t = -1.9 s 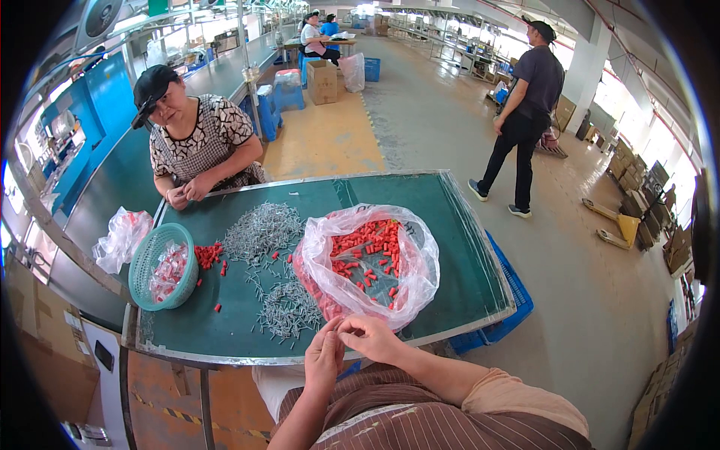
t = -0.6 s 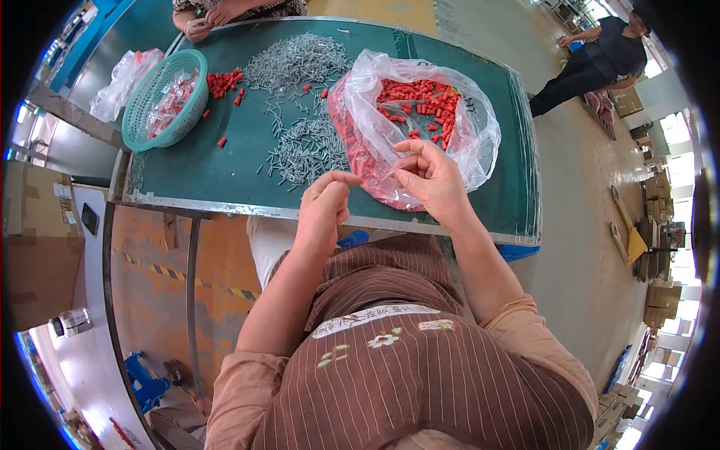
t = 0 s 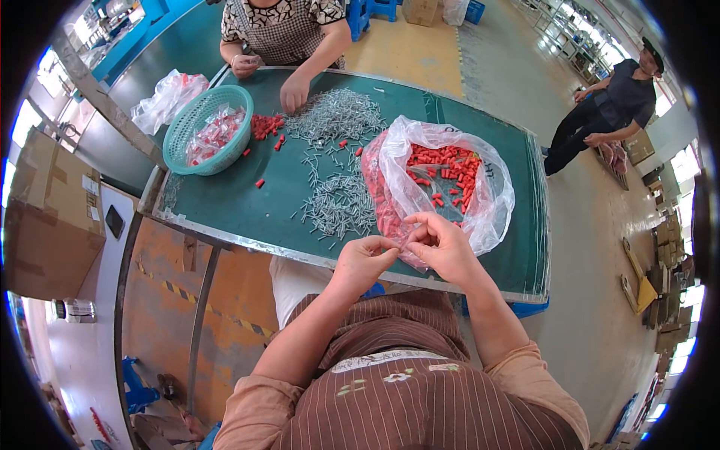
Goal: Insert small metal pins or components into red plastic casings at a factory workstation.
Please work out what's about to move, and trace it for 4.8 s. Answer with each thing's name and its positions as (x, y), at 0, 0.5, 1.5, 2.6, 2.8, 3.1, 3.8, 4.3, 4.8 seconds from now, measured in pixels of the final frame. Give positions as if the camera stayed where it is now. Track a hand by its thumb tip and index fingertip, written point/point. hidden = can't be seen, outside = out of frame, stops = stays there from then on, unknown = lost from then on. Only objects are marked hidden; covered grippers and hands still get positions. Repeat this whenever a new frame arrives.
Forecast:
small clear zip bag: (404, 246) (394, 239) (384, 244) (394, 245) (395, 246) (395, 256) (399, 245) (375, 249) (373, 256)
left hand: (400, 249)/(397, 249) (388, 243)/(385, 244) (390, 252)/(384, 254) (390, 251)/(388, 256) (390, 248)/(391, 249) (389, 254)/(391, 254) (387, 253)/(385, 255) (378, 263)/(374, 264) (378, 266)/(372, 269)
right hand: (413, 247)/(408, 223) (412, 234)/(415, 221) (394, 251)/(395, 248) (398, 254)/(396, 248) (402, 245)/(401, 244) (400, 251)/(399, 248) (406, 244)/(409, 236) (389, 258)/(390, 255) (384, 262)/(385, 258)

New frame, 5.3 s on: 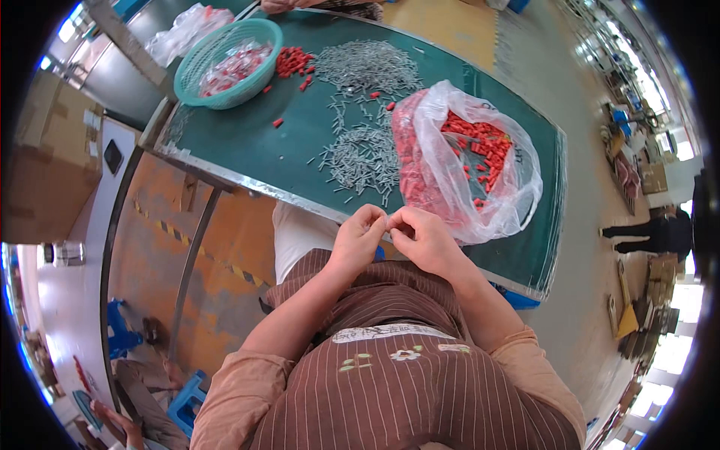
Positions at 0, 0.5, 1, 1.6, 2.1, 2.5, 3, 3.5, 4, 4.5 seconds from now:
small clear zip bag: (387, 224) (364, 211) (366, 190) (378, 189) (389, 190) (398, 192) (392, 189) (379, 188) (363, 199) (361, 197)
pinch of small metal screws: hidden hidden (382, 155) (392, 162) (391, 186) hidden hidden hidden hidden hidden
left hand: (385, 219)/(385, 225) (356, 216)/(356, 219) (361, 193)/(356, 192) (370, 191)/(364, 192) (385, 191)/(379, 189) (392, 193)/(386, 193) (384, 191)/(381, 190) (372, 185)/(367, 186) (357, 198)/(354, 199) (352, 193)/(351, 196)
right hand: (395, 233)/(392, 229) (354, 166)/(352, 153) (380, 148)/(379, 145) (399, 157)/(393, 155) (399, 191)/(396, 186) (409, 191)/(405, 186) (407, 197)/(402, 190) (457, 173)/(452, 165) (441, 176)/(441, 175) (449, 182)/(448, 182)

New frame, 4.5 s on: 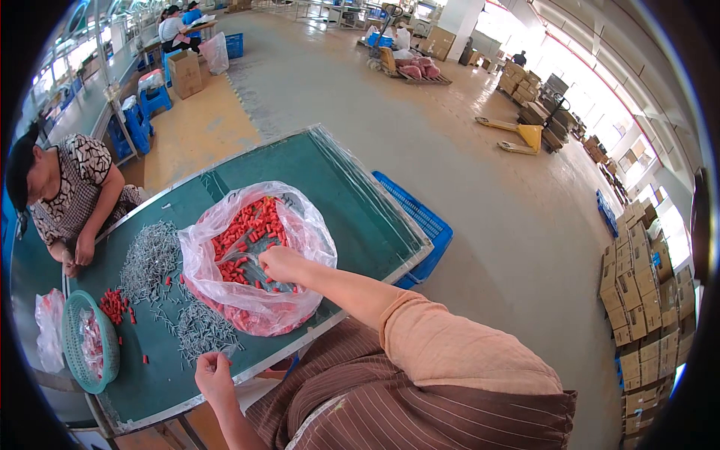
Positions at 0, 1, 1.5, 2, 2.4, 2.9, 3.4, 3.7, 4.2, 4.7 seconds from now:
small clear zip bag: (228, 353) (236, 343) (245, 336) (245, 344) (253, 338) (250, 340) (249, 338) (247, 338) (252, 337) (261, 328)
pinch of red plastic casings: hidden hidden (241, 335) hidden hidden hidden (250, 340) (249, 339) (255, 340) (260, 326)
left hand: (221, 357)/(222, 360) (240, 342)/(239, 343) (240, 339)/(241, 342) (241, 338)/(242, 341) (249, 339)/(250, 338) (249, 342)/(250, 344) (242, 342)/(243, 341) (244, 344)/(245, 344) (248, 338)/(249, 339) (260, 337)/(263, 332)
right hand: (269, 272)/(270, 272) (238, 341)/(229, 333) (248, 335)/(245, 330) (250, 341)/(244, 338) (254, 336)/(253, 332) (255, 335)/(249, 331) (251, 329)/(239, 323) (251, 328)/(240, 322) (252, 332)/(241, 326) (250, 306)/(248, 295)

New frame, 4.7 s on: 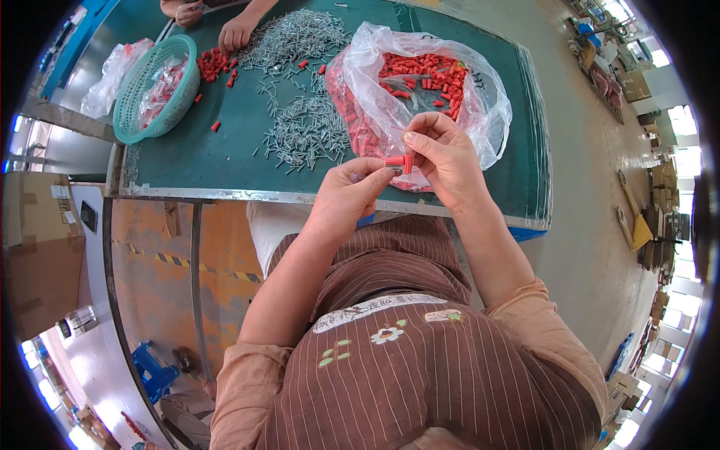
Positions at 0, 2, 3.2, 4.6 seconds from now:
small clear zip bag: hidden (371, 171) (346, 178) (379, 176)
left hand: (391, 172)/(392, 171) (365, 177)/(365, 185) (356, 189)/(352, 195) (374, 175)/(377, 176)
right hand: (410, 136)/(414, 125) (394, 171)/(395, 165) (370, 187)/(372, 183) (387, 171)/(387, 170)

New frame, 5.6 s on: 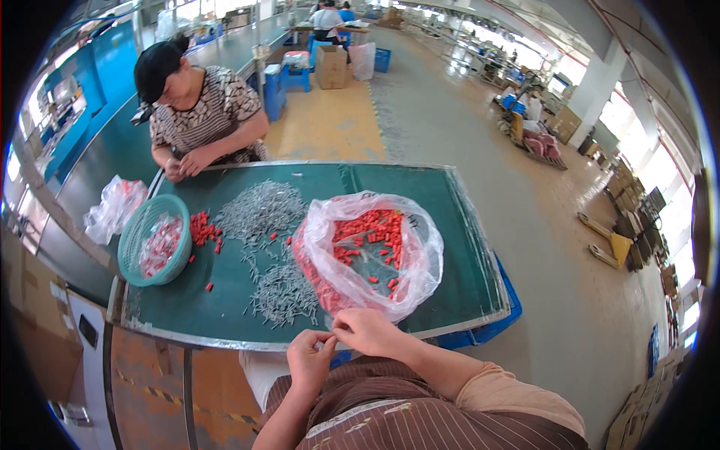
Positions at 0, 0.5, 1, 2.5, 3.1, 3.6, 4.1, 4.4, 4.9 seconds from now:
small clear zip bag: (331, 326) (337, 333) (305, 337) (305, 309) (313, 306) (316, 306) (318, 304) (317, 304) (311, 309)
left hand: (334, 339)/(329, 338) (331, 332)/(331, 334) (297, 350)/(296, 347) (306, 312)/(303, 315) (308, 307)/(305, 308) (311, 307)/(307, 308) (315, 305)/(311, 308) (310, 306)/(307, 309) (302, 307)/(302, 313)
right hand: (337, 331)/(341, 328) (341, 339)/(340, 337) (286, 308)/(283, 298) (311, 308)/(308, 302) (323, 303)/(324, 302) (326, 299)/(326, 300) (329, 301)/(328, 300) (338, 282)/(331, 273) (390, 283)/(378, 279)

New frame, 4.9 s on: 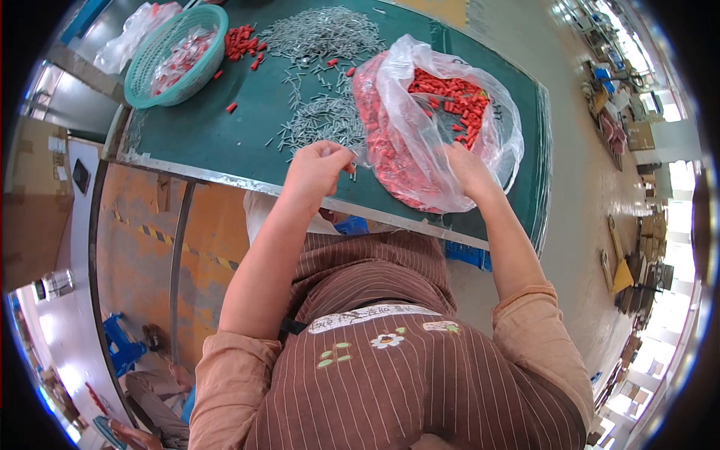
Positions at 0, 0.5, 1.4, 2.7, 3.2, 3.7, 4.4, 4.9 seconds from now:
small clear zip bag: (359, 159) (356, 155) (382, 162) (387, 163) (384, 168) (389, 177) (406, 170) (389, 183)
pinch of red plastic casings: hidden hidden (396, 156) (408, 154) (384, 163) (385, 181) (400, 174) hidden
left hand: (348, 152)/(346, 161) (345, 155)/(342, 157) (376, 161)/(367, 161) (377, 162)/(370, 164) (384, 164)/(377, 168) (390, 167)/(382, 171) (395, 173)/(388, 177) (383, 185)/(378, 188)
right hand: (451, 165)/(439, 154) (429, 151)/(429, 149) (391, 165)/(390, 153) (416, 161)/(407, 153) (399, 175)/(397, 161) (402, 185)/(397, 176) (420, 172)/(423, 164) (406, 182)/(403, 166)

